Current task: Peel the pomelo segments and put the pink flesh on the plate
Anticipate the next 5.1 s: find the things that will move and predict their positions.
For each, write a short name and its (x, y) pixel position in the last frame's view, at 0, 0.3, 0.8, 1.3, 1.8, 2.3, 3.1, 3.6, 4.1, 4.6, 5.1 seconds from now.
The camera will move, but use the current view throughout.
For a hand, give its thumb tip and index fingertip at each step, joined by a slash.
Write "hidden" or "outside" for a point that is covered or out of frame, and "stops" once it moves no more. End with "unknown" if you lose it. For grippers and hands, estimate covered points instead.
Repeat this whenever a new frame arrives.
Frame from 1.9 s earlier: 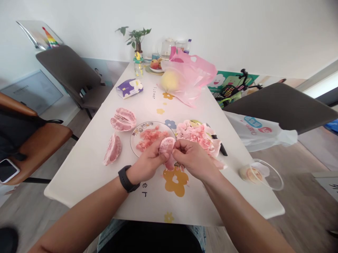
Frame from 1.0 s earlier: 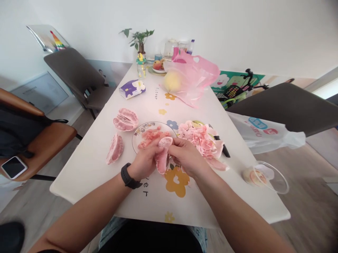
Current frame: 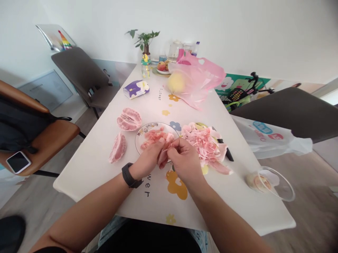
pink pomelo segment: (165, 150) (165, 147) (165, 147) (161, 146) (153, 143) (150, 140) (169, 146) (170, 150) (169, 147) (171, 151) (172, 155)
left hand: (164, 138)/(161, 160) (167, 136)/(164, 153) (164, 132)/(170, 150) (162, 131)/(167, 151) (148, 126)/(154, 142) (148, 123)/(150, 137) (174, 152)/(168, 155) (177, 156)/(172, 150) (176, 152)/(171, 150) (173, 156)/(171, 156) (175, 157)/(171, 160)
right hand: (167, 152)/(172, 151) (165, 151)/(170, 152) (176, 151)/(181, 152) (168, 141)/(174, 151) (163, 148)/(167, 159) (193, 144)/(197, 145) (186, 145)/(183, 137) (182, 144)/(177, 142) (178, 146)/(174, 148) (177, 145)/(173, 153) (177, 148)/(179, 157)

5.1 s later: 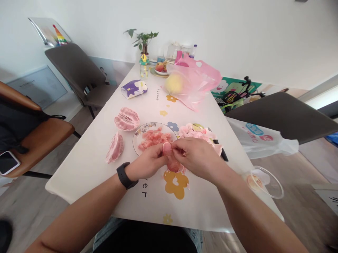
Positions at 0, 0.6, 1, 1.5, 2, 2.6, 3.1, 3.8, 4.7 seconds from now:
pink pomelo segment: (170, 155) (171, 157) (170, 158) (172, 165) (168, 168) (171, 157) (173, 156) (170, 157) (165, 155)
left hand: (173, 157)/(169, 160) (174, 159)/(172, 162) (172, 160)/(169, 164) (175, 164)/(169, 167) (169, 171)/(169, 171) (168, 164)/(162, 162) (171, 163)/(169, 163) (166, 165)/(174, 160) (160, 159)/(169, 154)
right hand: (175, 149)/(177, 157) (177, 150)/(179, 158) (176, 152)/(177, 159) (175, 158)/(179, 156) (184, 154)/(189, 157) (175, 145)/(178, 151) (178, 142)/(183, 150) (172, 142)/(175, 144) (174, 138)/(175, 153)

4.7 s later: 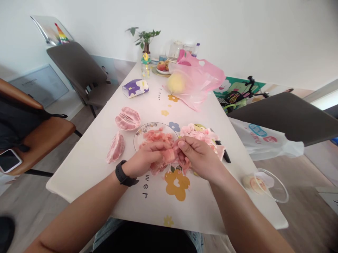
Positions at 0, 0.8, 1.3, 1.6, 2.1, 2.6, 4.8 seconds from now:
pink pomelo segment: (167, 156) (156, 148) (160, 149) (161, 147) (163, 146) (156, 142) (148, 141)
left hand: (161, 161)/(171, 155) (154, 147)/(162, 139) (161, 148)/(162, 147) (174, 155)/(166, 139) (161, 137)/(167, 142) (154, 126)/(159, 133) (151, 123)/(156, 131)
right hand: (177, 140)/(177, 154) (176, 129)/(174, 131) (168, 139)/(166, 144) (168, 138)/(168, 146) (168, 139)/(168, 147) (168, 144)/(168, 156) (149, 176)/(150, 187)

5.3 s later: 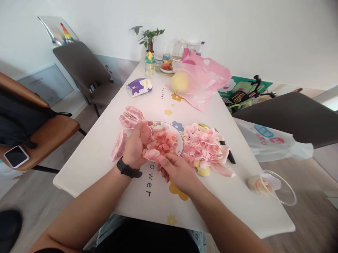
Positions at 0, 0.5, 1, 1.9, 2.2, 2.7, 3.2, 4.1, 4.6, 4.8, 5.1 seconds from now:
pink pomelo segment: (146, 136) (148, 138) (146, 137) (145, 136) (144, 133) (160, 138) (157, 137) (149, 131) (151, 138) stops
left hand: (147, 119)/(152, 124) (146, 121)/(154, 125) (144, 120)/(151, 125) (145, 124)/(150, 127) (144, 118)/(149, 125) (172, 144)/(165, 133) (173, 140)/(165, 136) (160, 134)/(153, 131) (156, 127)/(156, 132) (156, 127)/(157, 132) unknown
right hand: (157, 155)/(162, 168) (146, 159)/(152, 169) (151, 160)/(159, 166) (157, 160)/(158, 152) (166, 152)/(166, 148) (173, 147)/(174, 144) (175, 148)/(180, 147) (218, 133)/(215, 129) (211, 140)/(203, 136) (209, 138)/(203, 137) (213, 131)/(208, 127)

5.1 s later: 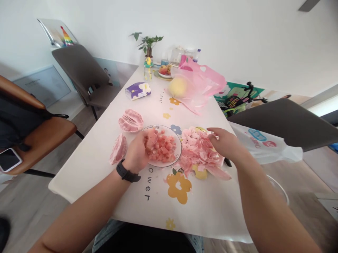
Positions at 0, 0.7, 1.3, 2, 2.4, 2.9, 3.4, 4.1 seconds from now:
pink pomelo segment: (150, 141) (152, 140) (154, 140) (153, 140) (150, 138) (150, 137) (157, 137) (162, 140)
right hand: (209, 135)/(204, 131) (151, 154)/(157, 149) (158, 150)/(159, 149) (159, 147)/(161, 148) (164, 150)/(163, 147) (163, 145)/(160, 144) (165, 142)/(165, 150) (172, 142)/(174, 148)

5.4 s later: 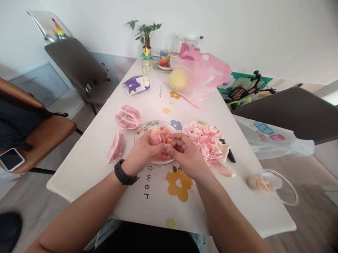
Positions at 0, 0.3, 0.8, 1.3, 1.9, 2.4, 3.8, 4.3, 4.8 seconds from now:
pink pomelo segment: (156, 136) (155, 136) (146, 129) (155, 134) (163, 140) (179, 157) (188, 143) (187, 144) (176, 150)
left hand: (171, 145)/(161, 144) (168, 144)/(161, 142) (159, 131)/(151, 136) (154, 132)/(154, 137) (151, 125)/(169, 143) (172, 144)/(188, 160) (155, 130)/(173, 141) (170, 145)/(170, 136) (180, 156)/(182, 158)
right hand: (164, 146)/(167, 141) (167, 145)/(171, 140) (203, 130)/(201, 127) (168, 146)/(168, 133) (154, 165)/(151, 147) (164, 175)/(161, 177) (196, 143)/(188, 148) (196, 147)/(188, 146) (185, 157)/(183, 147)

